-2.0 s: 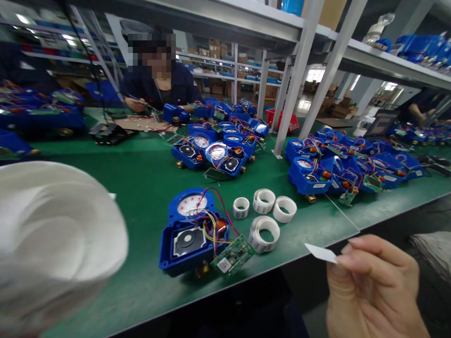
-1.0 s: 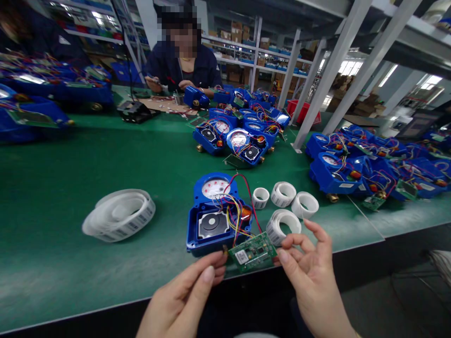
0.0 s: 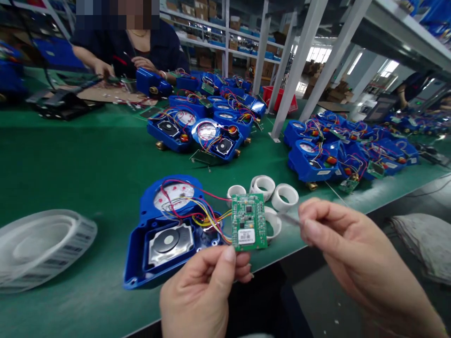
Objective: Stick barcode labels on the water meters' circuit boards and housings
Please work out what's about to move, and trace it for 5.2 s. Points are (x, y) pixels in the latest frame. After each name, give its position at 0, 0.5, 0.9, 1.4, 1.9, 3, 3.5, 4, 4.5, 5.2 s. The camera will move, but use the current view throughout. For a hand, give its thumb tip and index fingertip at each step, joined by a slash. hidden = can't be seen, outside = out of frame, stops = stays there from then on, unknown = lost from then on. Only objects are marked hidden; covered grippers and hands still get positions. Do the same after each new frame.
white barcode label: (288, 218) (260, 257) (256, 256) (255, 254) (254, 253) (270, 241) (336, 223) outside (278, 306) (273, 205)
blue water meter: (171, 235) (171, 235) (171, 235) (171, 235) (171, 235) (171, 235) (171, 235) (178, 238) (177, 236) (161, 235)
green circuit board: (248, 222) (249, 219) (250, 217) (249, 217) (250, 215) (251, 217) (228, 275) (240, 215) (222, 215) (205, 214)
right hand: (293, 221)/(296, 227) (261, 253)/(281, 264) (261, 252)/(281, 258) (258, 250)/(281, 257) (258, 246)/(281, 254) (277, 237)/(294, 252) (259, 271)/(323, 246) (201, 307)/(237, 319) (143, 274)/(238, 228) (186, 235)/(242, 224)

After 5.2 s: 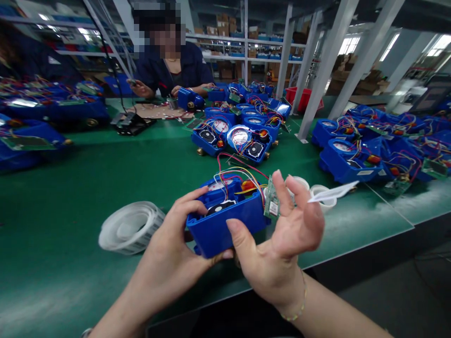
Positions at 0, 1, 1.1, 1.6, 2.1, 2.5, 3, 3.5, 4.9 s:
white barcode label: (333, 193) (317, 171) (320, 168) (340, 170) (84, 179) (288, 104) (242, 248) (235, 221) (234, 215)
blue water meter: (227, 218) (224, 218) (224, 218) (226, 217) (252, 202) (231, 213) stops
green circuit board: (273, 199) (274, 191) (275, 191) (279, 194) (291, 199) (285, 196) (277, 193) hidden hidden
left hand: (233, 247)/(208, 215) (233, 248)/(208, 217) (234, 251)/(208, 217) (232, 247)/(206, 215) (259, 237)/(255, 199) (237, 245)/(213, 213) (235, 247)/(211, 212) (241, 249)/(213, 215) (240, 245)/(215, 210)
right hand: (244, 220)/(313, 206) (256, 219)/(303, 190) (259, 219)/(308, 193) (264, 219)/(322, 201) (117, 276)/(123, 197) (250, 172)/(269, 129) (264, 238)/(260, 255) (251, 215)/(248, 226) (252, 211)/(250, 211)

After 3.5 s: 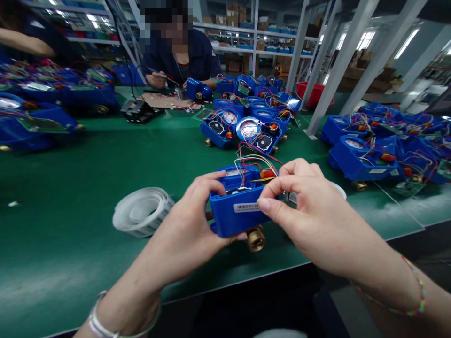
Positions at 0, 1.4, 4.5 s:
right hand: (263, 202)/(261, 212) (264, 198)/(263, 198) (348, 194)/(354, 190)

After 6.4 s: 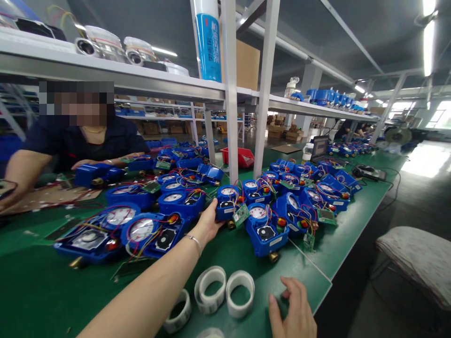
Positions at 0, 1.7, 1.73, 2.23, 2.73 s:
blue water meter: (229, 203) (230, 214) stops
green circuit board: (241, 215) (238, 230) stops
blue water meter: (153, 234) (153, 234) (153, 234) (150, 260) (143, 256)
left hand: (218, 198)/(220, 201) outside (69, 329)/(11, 328) (186, 282)/(167, 252) (166, 265)/(167, 257)
right hand: (275, 294)/(282, 279) (174, 205)/(185, 195) (170, 206)/(181, 196) (180, 189)/(189, 182) (187, 192)/(190, 194)

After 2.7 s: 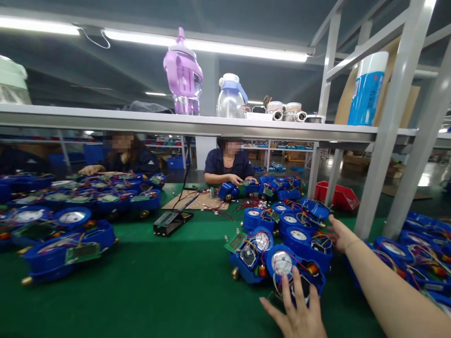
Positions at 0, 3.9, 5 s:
blue water meter: (295, 272) (300, 300) (258, 303)
right hand: (316, 216)/(315, 218) outside (277, 291)/(276, 286)

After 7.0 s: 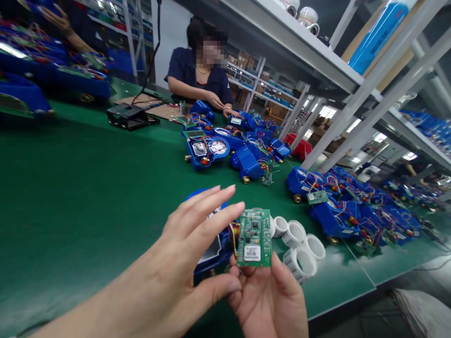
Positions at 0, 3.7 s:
small roll of barcode labels: (301, 263) (256, 232)
left hand: (229, 275)/(240, 217) (297, 237)/(284, 236)
right hand: (268, 256)/(250, 246) (327, 271)/(323, 248)

